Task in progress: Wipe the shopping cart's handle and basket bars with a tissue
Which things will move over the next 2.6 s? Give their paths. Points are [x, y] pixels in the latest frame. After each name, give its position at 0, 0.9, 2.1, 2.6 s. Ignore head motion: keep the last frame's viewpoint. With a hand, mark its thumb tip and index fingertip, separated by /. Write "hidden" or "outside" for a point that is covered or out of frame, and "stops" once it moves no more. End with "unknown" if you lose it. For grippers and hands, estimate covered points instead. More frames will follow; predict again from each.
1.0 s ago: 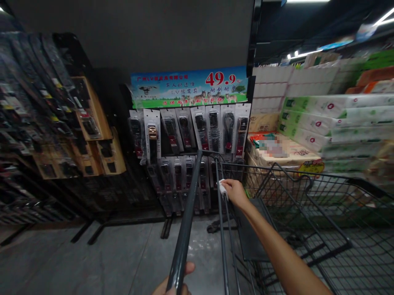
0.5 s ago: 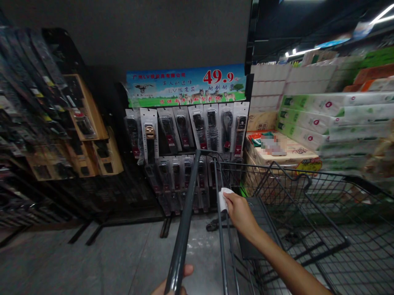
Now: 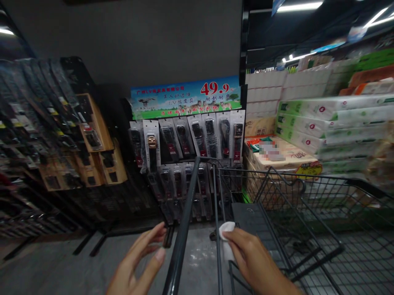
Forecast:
white tissue: [227, 238] [216, 214] [217, 195] [227, 243]
left hand: [162, 250]/[163, 230] [194, 196]/[198, 188] [190, 213]/[183, 203] [194, 217]/[190, 206]
right hand: [231, 244]/[219, 237] [223, 209]/[218, 211] [220, 191]/[221, 192] [227, 239]/[233, 236]

